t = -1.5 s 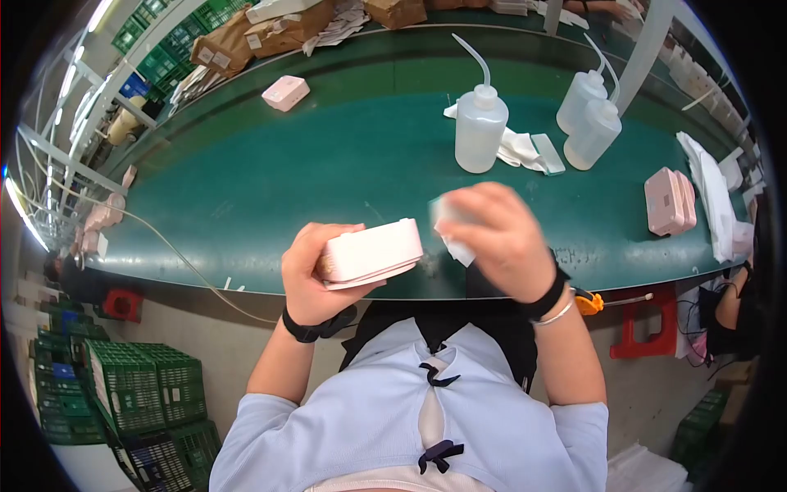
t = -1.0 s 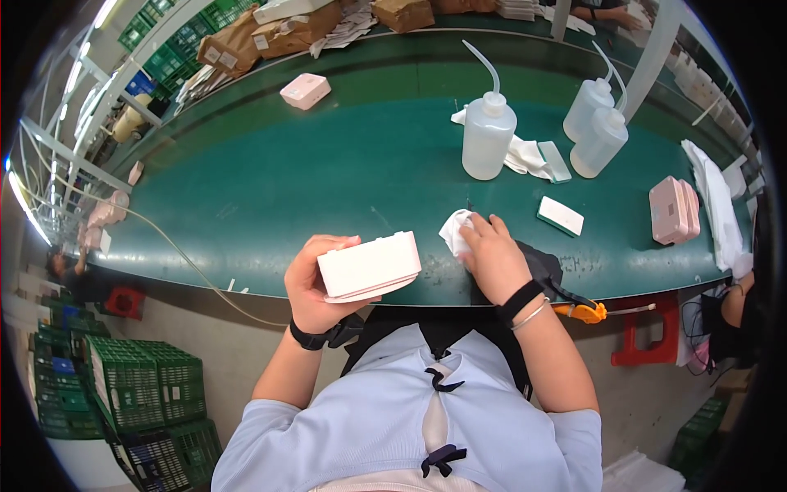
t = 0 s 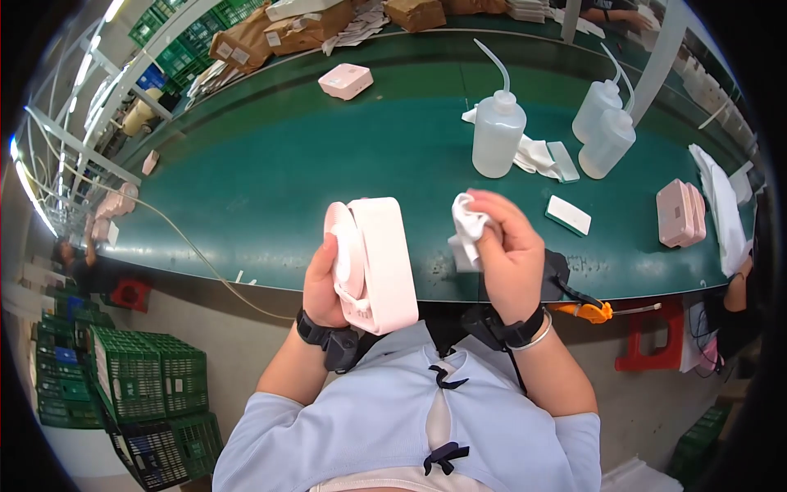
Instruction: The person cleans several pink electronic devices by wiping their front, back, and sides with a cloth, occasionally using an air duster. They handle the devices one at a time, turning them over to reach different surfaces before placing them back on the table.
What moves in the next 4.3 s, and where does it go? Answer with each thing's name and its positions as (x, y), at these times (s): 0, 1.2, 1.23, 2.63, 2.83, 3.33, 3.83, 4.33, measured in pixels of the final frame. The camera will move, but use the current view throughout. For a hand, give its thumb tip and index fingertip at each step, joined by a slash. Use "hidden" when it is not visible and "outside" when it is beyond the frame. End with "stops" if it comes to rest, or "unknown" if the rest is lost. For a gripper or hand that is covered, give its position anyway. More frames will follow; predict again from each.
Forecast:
pink electronic device: (373, 263) (367, 226) (371, 225) (373, 252) (393, 225) (368, 225) (616, 236) (683, 286)
pink electronic device: (346, 81) (346, 81) (346, 81) (346, 81) (346, 81) (346, 81) (346, 81) (510, 56)
white wiping cloth: (467, 229) (411, 227) (423, 213) (381, 208) (357, 254) (450, 291) (608, 314) (671, 349)
left hand: (324, 234)/(364, 211) (346, 210)/(383, 198) (348, 210)/(383, 199) (335, 220)/(400, 213) (344, 213)/(408, 204) (328, 236)/(375, 203) (410, 142)/(404, 117) (477, 97)/(496, 56)
right hand: (476, 230)/(469, 201) (420, 266)/(394, 240) (425, 255)/(403, 225) (390, 262)/(391, 212) (373, 302)/(353, 264) (428, 301)/(432, 253) (637, 289)/(647, 248) (705, 309)/(679, 309)

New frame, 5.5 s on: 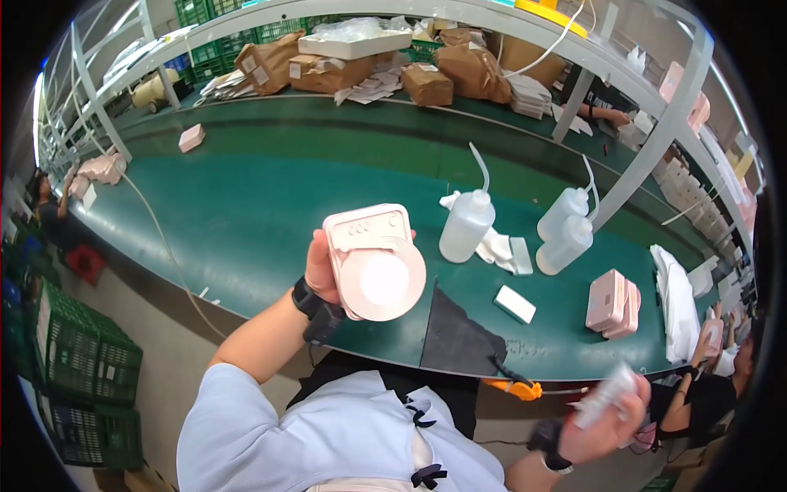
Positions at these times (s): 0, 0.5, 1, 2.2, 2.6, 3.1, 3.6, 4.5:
pink electronic device: (607, 303) (607, 303) (607, 303) (607, 303) (572, 331) (455, 308) (378, 259) (390, 257)
pink electronic device: (374, 261) (413, 354) (433, 302) (460, 313) (404, 304) (269, 321) (255, 325) (277, 323)
white wiping cloth: (605, 396) (426, 361) (411, 352) (477, 416) (452, 374) (422, 321) (394, 272) (414, 314)
left hand: (314, 230)/(399, 215) (400, 365)/(430, 294) (385, 332)/(362, 241) (330, 270)/(406, 263) (319, 263)/(391, 263) (278, 303)/(355, 263) (330, 377)/(324, 272) (294, 281)/(352, 269)
right hand: (609, 397)/(616, 392) (436, 341)/(414, 320) (455, 320)/(433, 295) (499, 410)/(487, 395) (589, 345)/(603, 322) (463, 314)/(489, 295) (400, 259)/(403, 248) (428, 305)/(419, 293)

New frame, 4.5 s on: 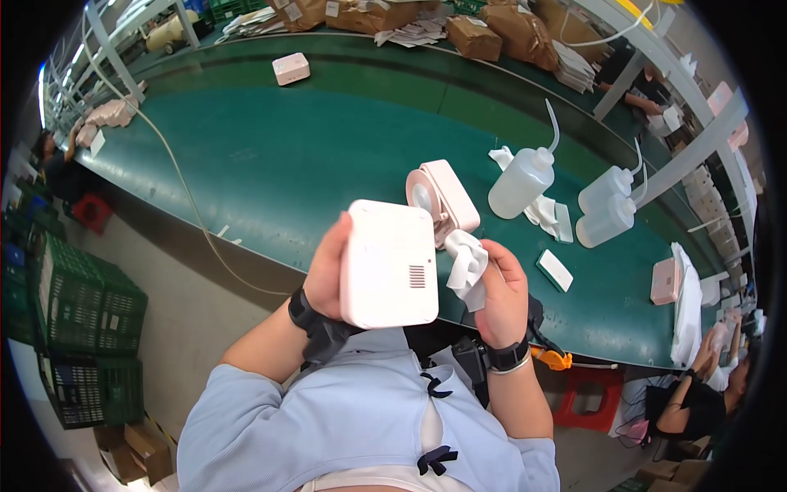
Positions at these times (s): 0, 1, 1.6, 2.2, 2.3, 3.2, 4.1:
pink electronic device: (390, 263) (412, 249) (419, 246) (356, 238) (339, 240) (251, 287) (253, 340)
white wiping cloth: (466, 267) (449, 297) (444, 340) (493, 363) (495, 407) hidden (467, 352)
orange air duster gun: (553, 358) (553, 358) (553, 358) (553, 358) (553, 358) (477, 349) (481, 370)
left hand: (350, 217)/(407, 211) (356, 204)/(415, 209) (373, 252)/(412, 215) (330, 261)/(352, 220) (311, 256)/(334, 223) (238, 304)/(239, 274) (234, 329)/(258, 312)
right hand: (482, 258)/(473, 245) (424, 295)/(445, 258) (463, 263)/(441, 277) (500, 364)/(500, 361) (507, 381)/(507, 377) (461, 364)/(467, 341) (463, 379)/(474, 356)

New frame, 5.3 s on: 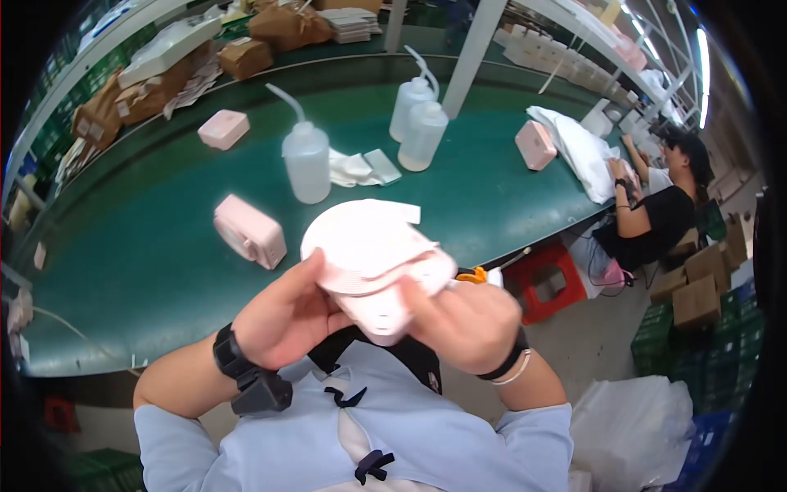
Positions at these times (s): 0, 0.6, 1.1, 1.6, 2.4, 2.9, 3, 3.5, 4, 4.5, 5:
pink electronic device: (250, 231) (250, 231) (250, 231) (250, 231) (249, 230) (230, 231) (240, 228) (239, 244) (230, 233) (206, 254) (219, 300)
pink electronic device: (375, 266) (526, 150) (514, 143) stops
pink electronic device: (224, 129) (224, 129) (254, 111) (131, 169) (144, 290) (143, 273) (151, 267) (181, 262) (127, 251) (114, 254) (114, 254)
white wiping cloth: hidden (531, 210) (539, 265) (474, 269) (287, 273) (259, 291) (261, 291) (274, 306) (278, 293) (255, 306) (374, 260)
left hand: (317, 259)/(351, 251) (195, 169)/(183, 168) (267, 141)/(232, 107) (128, 211)/(146, 172) (142, 314)/(154, 291) (133, 301)/(152, 274) (145, 293)/(158, 268) (198, 298)/(175, 278) (130, 271)/(111, 256) (156, 281)/(139, 243) (167, 286)/(203, 258)
right hand: (426, 313)/(421, 274) (538, 170)/(541, 170) (563, 228)/(566, 221) unknown

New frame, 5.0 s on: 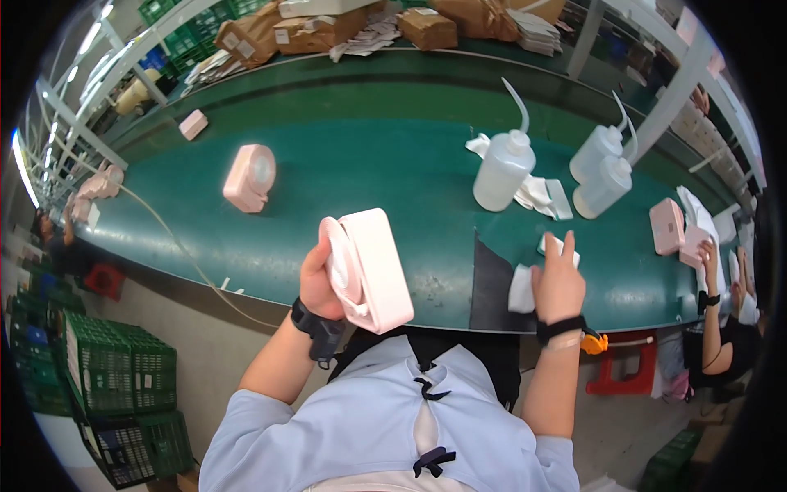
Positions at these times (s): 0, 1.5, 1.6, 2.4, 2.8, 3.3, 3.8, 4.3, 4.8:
pink electronic device: (366, 269) (384, 310) (383, 306) (386, 291) (381, 292) (393, 309) (400, 329) (409, 330) (411, 329)
white wiping cloth: (523, 289) hidden hidden (482, 292) (486, 276) (491, 261) (432, 288) (442, 294) (440, 290)
white and green sponge block: (559, 250) (434, 265) (430, 274) (423, 292) (432, 257) (475, 232) stops
left hand: (313, 235)/(362, 219) (368, 269)/(408, 269) (367, 268)/(407, 267) (366, 255)/(404, 251) (364, 257)/(392, 243) (368, 271)/(407, 266) (384, 292)/(420, 293) (397, 291)/(430, 294) (401, 288)/(433, 294)
right hand: (537, 272)/(549, 237) (422, 333)/(416, 296) (421, 333)/(416, 296) (420, 306)/(428, 271) (416, 303)/(424, 268) (490, 248)/(501, 217) (417, 295)/(412, 266) (439, 280)/(423, 263) (443, 275)/(427, 259)

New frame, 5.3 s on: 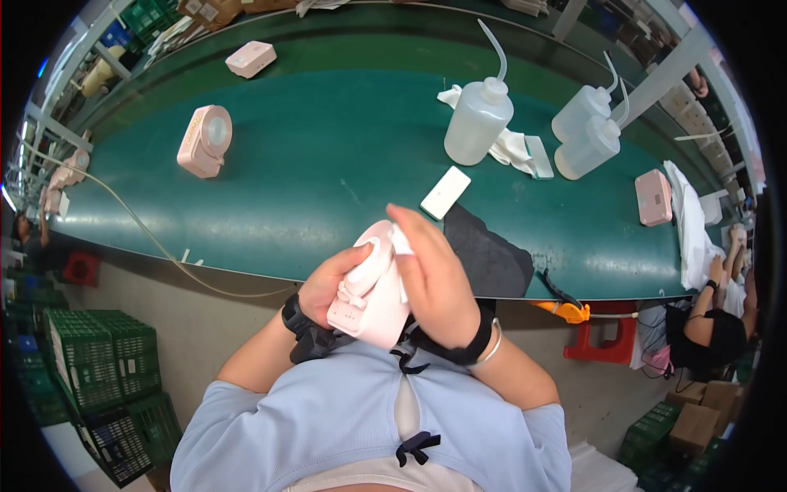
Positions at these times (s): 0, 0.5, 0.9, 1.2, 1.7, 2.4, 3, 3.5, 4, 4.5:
pink electronic device: (373, 287) (381, 285) (376, 285) (363, 278) (360, 278) (308, 211) (290, 254) (259, 311) (250, 386) (238, 362)
white wiping cloth: (401, 244) (410, 218) (482, 192) (513, 186) (344, 278) (382, 316) (532, 328) (571, 342) hidden hidden
orange air duster gun: (568, 311) (568, 311) (568, 311) (568, 311) (568, 311) (568, 311) (571, 306) (635, 336) (355, 377) (362, 396)
left hand: (362, 243)/(399, 250) (373, 248)/(403, 249) (354, 248)/(393, 243) (333, 242)/(378, 239) (349, 250)/(386, 232) (318, 237)/(277, 183) (310, 288)/(304, 294) (277, 338)/(278, 350) (242, 385)/(235, 364) (224, 357)/(221, 341)
right hand: (411, 234)/(398, 209) (419, 223)/(415, 206) (489, 185)/(488, 186) (522, 183)/(521, 176) (378, 290)/(383, 293) (399, 312)/(420, 311) (543, 310)/(545, 300) (612, 337)/(608, 319) (391, 381)/(404, 344) (392, 386)/(394, 356)

